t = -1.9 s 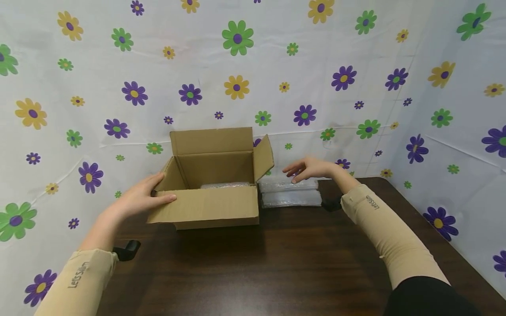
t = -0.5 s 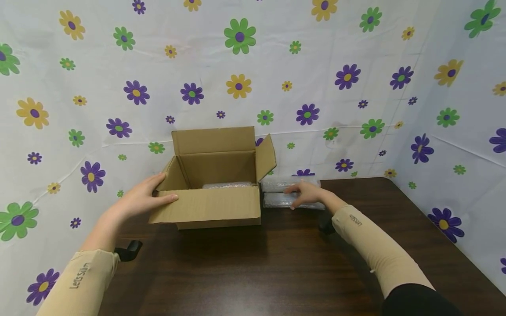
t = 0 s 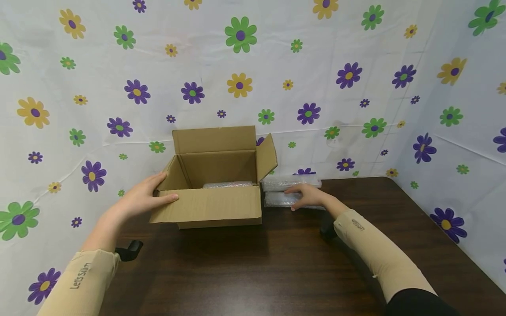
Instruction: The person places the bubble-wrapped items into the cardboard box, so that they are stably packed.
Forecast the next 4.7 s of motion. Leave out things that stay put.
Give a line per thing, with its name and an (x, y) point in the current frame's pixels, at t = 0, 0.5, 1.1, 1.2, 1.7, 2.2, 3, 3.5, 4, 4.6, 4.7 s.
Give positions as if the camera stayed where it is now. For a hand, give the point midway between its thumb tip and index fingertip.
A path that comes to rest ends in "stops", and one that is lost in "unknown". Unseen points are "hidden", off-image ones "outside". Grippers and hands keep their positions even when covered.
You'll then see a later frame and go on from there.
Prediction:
slim bubble-wrapped item: (296, 200) (295, 200) (304, 193) (306, 190) (317, 173) (316, 159) (315, 127) (283, 121) (247, 132) (223, 147) (221, 149)
right hand: (288, 203) (288, 202) (297, 194) (299, 190) (306, 171) (311, 157) (307, 124) (275, 118) (239, 128) (213, 146) (211, 148)

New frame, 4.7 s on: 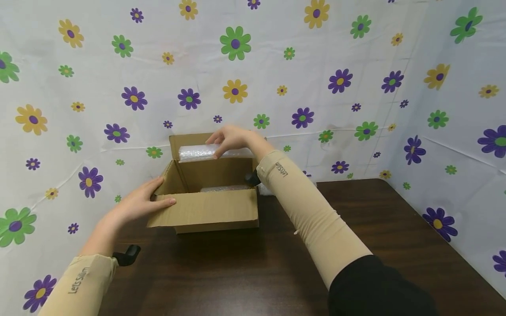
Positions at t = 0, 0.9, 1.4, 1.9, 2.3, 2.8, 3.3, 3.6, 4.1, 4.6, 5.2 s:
slim bubble-wrapped item: (217, 153) (215, 163) (221, 186) stops
right hand: (208, 152) (206, 163) (208, 163) (209, 159) (216, 148) (257, 129) (284, 157) (286, 170) (287, 181) (285, 183) (281, 184)

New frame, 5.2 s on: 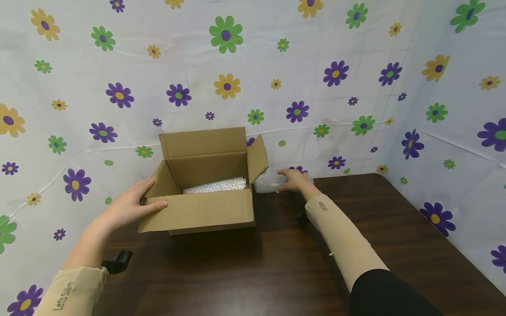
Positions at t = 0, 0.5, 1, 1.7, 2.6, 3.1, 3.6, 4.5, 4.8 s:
thick bubble-wrapped item: (283, 183) (283, 183) (283, 182) (283, 178) (292, 174) (299, 170) (302, 169) (306, 141) (306, 134)
right hand: (277, 182) (274, 183) (274, 184) (279, 180) (287, 171) (291, 165) (292, 163) (296, 135) (294, 126)

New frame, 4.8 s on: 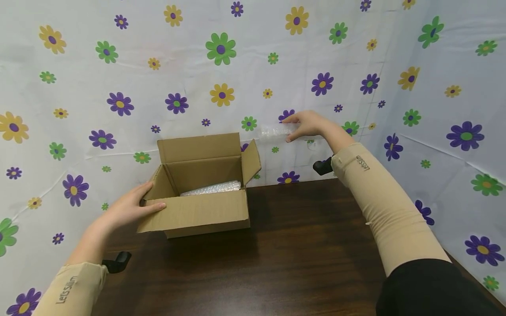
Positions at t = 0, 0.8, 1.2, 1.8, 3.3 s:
thick bubble-wrapped item: (292, 133) (267, 125) (239, 133) (211, 145) hidden
right hand: (284, 131) (259, 124) (231, 131) (203, 144) unknown

